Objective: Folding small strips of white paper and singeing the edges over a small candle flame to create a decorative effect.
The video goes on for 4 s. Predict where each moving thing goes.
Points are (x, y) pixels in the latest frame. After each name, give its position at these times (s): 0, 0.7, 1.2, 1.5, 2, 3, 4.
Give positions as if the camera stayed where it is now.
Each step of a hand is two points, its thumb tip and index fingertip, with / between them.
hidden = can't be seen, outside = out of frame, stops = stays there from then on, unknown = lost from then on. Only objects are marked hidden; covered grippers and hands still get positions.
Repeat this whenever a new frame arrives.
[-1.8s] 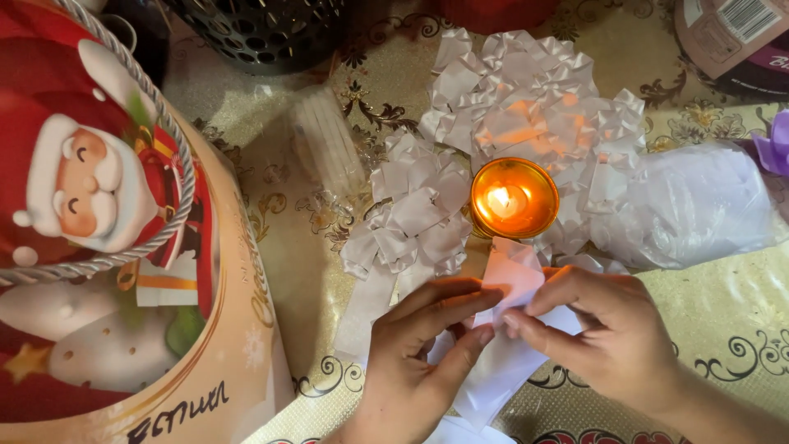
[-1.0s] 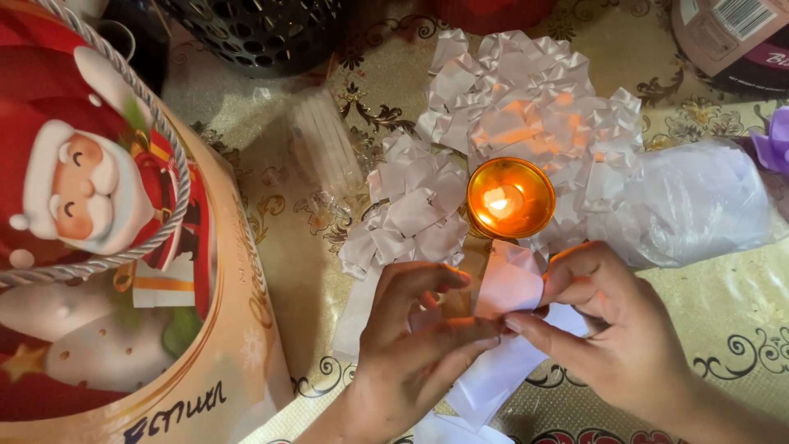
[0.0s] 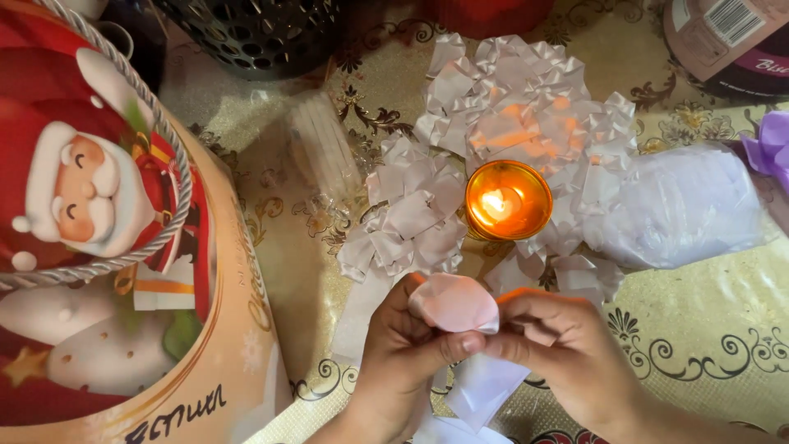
white paper strip: (455, 303) (535, 267) (531, 213) (525, 214) (502, 309) (493, 328) (533, 208)
left hand: (479, 340)/(448, 308) (466, 305)/(460, 302) (461, 304)/(470, 314) (462, 305)/(472, 316) (490, 343)/(478, 277) (507, 355)/(482, 309) (519, 372)/(497, 329)
right hand: (482, 345)/(484, 335) (542, 261)/(540, 258) (545, 211)/(542, 197) (541, 213)/(533, 195) (540, 333)/(535, 322) (504, 346)/(501, 339) (542, 210)/(537, 197)

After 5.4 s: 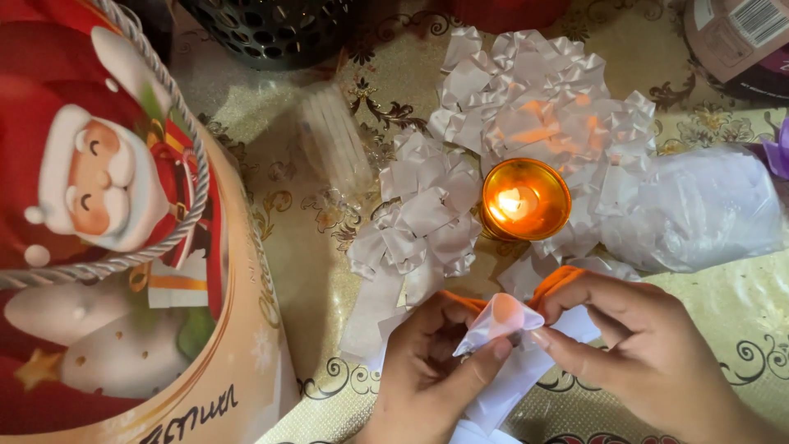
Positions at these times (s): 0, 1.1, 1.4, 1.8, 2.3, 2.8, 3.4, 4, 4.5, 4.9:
white paper strip: (498, 322) (482, 319) (495, 308) (431, 210) stops
white paper strip: hidden hidden hidden (523, 315) (527, 321) (544, 315) (494, 309) (492, 316) (480, 277) (477, 279)
left hand: (504, 342)/(492, 329) (502, 337)/(459, 314) (477, 313)/(462, 292) (460, 300)/(468, 262) (501, 342)/(508, 328) (518, 355)/(506, 276) (481, 314)/(462, 265) (473, 332)/(488, 317) (493, 331)/(501, 312) (493, 326)/(479, 327)
right hand: (541, 341)/(547, 328) (522, 338)/(530, 338) (537, 330)/(542, 322) (533, 341)/(538, 316) (546, 345)/(554, 328) (588, 339)/(575, 331) (538, 339)/(531, 315) (537, 359)/(514, 326) (545, 318)/(508, 302) (532, 332)/(526, 323)

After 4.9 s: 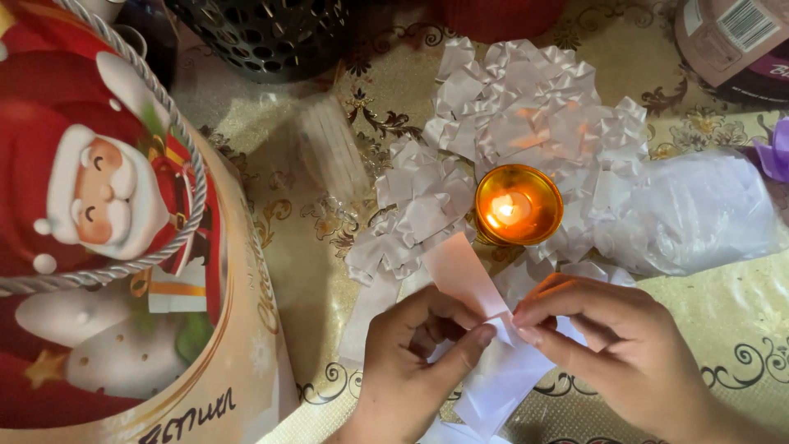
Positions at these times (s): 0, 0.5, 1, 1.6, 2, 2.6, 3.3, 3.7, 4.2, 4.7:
white paper strip: (472, 284) (474, 285) (474, 290) (475, 293) (469, 285) (482, 309) (458, 310) (508, 291) (561, 220) (561, 204)
left hand: (489, 331)/(475, 331) (500, 343)/(488, 334) (490, 331)/(472, 336) (491, 332)/(467, 332) (490, 327)/(470, 326) (495, 332)/(474, 325) (479, 329)/(461, 346) (511, 357)/(507, 298) (527, 365)/(533, 358) (532, 368)/(537, 368)
right hand: (528, 336)/(521, 327) (531, 331)/(526, 320) (529, 338)/(521, 329) (521, 331)/(502, 339) (509, 331)/(499, 327) (509, 332)/(528, 311) (500, 336)/(494, 315) (542, 315)/(539, 300) (558, 220)/(569, 213) (544, 219)/(537, 199)

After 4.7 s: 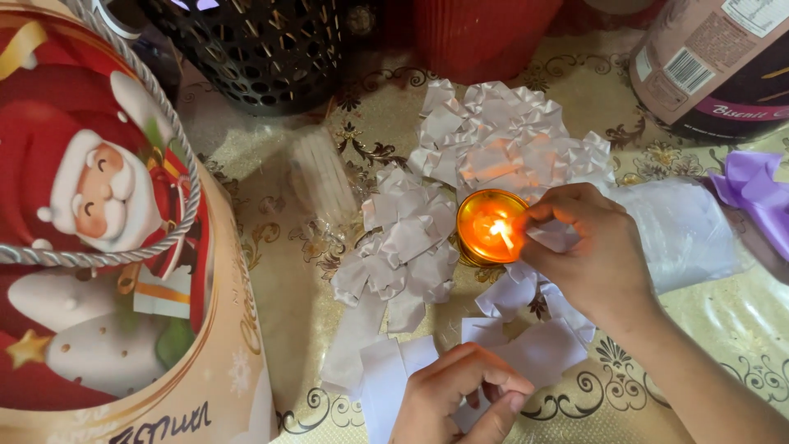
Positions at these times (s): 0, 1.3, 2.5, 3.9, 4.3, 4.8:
white paper strip: (542, 232) (467, 369) (499, 342) (495, 302) (503, 301) (495, 309)
left hand: (521, 392)/(526, 392) (506, 380)/(474, 292) (478, 350)/(484, 348) (470, 344)/(485, 313) (495, 354)/(501, 338) (489, 365)/(492, 360)
right hand: (527, 246)/(520, 227) (506, 364)/(518, 368) (515, 329)/(516, 319) (503, 334)/(526, 328) (514, 342)/(550, 328) (512, 356)/(539, 332)

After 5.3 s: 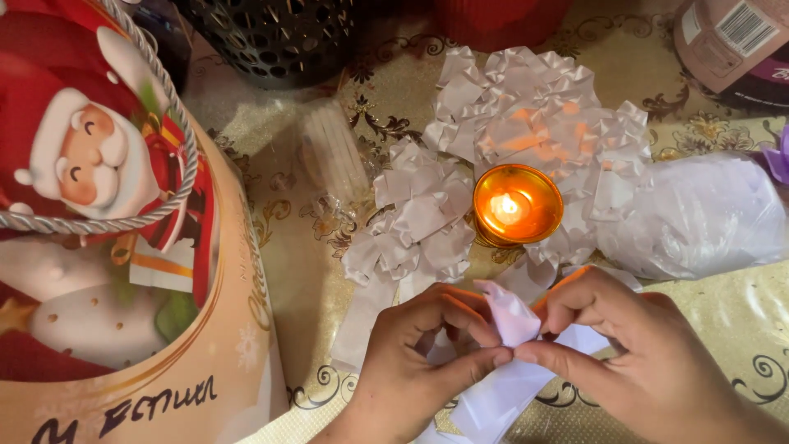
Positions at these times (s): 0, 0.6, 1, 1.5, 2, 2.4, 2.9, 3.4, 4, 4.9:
white paper strip: (509, 313) (474, 311) (485, 304) (538, 282) (560, 216) (542, 211) (541, 212) (514, 326) (473, 324) (458, 323)
left hand: (508, 355)/(493, 347) (487, 338)/(434, 329) (474, 314)/(439, 318) (487, 318)/(465, 334) (494, 328)/(463, 341) (498, 333)/(465, 344) (495, 329)/(463, 341) (471, 344)/(500, 282) (469, 319)/(459, 316) (473, 314)/(447, 305)
right hand: (530, 356)/(558, 333) (494, 349)/(491, 335) (519, 338)/(512, 326) (544, 288)/(549, 286) (554, 220)/(549, 209) (550, 214)/(545, 199) (548, 213)/(546, 198) (548, 350)/(542, 343) (529, 334)/(523, 323) (509, 334)/(511, 326)

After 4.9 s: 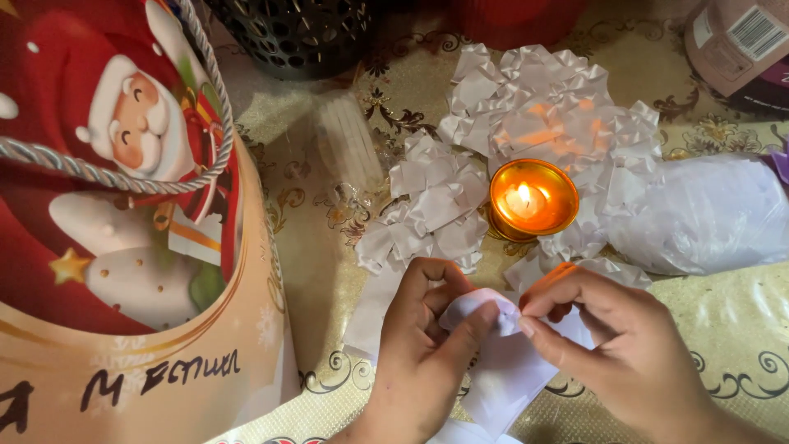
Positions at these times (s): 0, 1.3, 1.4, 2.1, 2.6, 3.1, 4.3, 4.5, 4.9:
white paper strip: (482, 312) (433, 204) stops
white paper strip: hidden (536, 338) (536, 338) (532, 339) (533, 324) (541, 306) (479, 264) (480, 275) (482, 277)
left hand: (493, 307)/(466, 298) (404, 247)/(422, 235) (393, 246)/(419, 253) (432, 299)/(440, 286) (426, 291)/(447, 237) (487, 332)/(509, 314) (496, 311)/(483, 308) (497, 313)/(477, 315) (501, 321)/(479, 322)
right hand: (526, 327)/(529, 319) (551, 299)/(543, 294) (544, 303)/(534, 297) (534, 340)/(544, 327) (534, 329)/(557, 324) (544, 329)/(565, 315) (539, 322)/(534, 306) (539, 327)/(535, 314) (538, 326)/(518, 328)

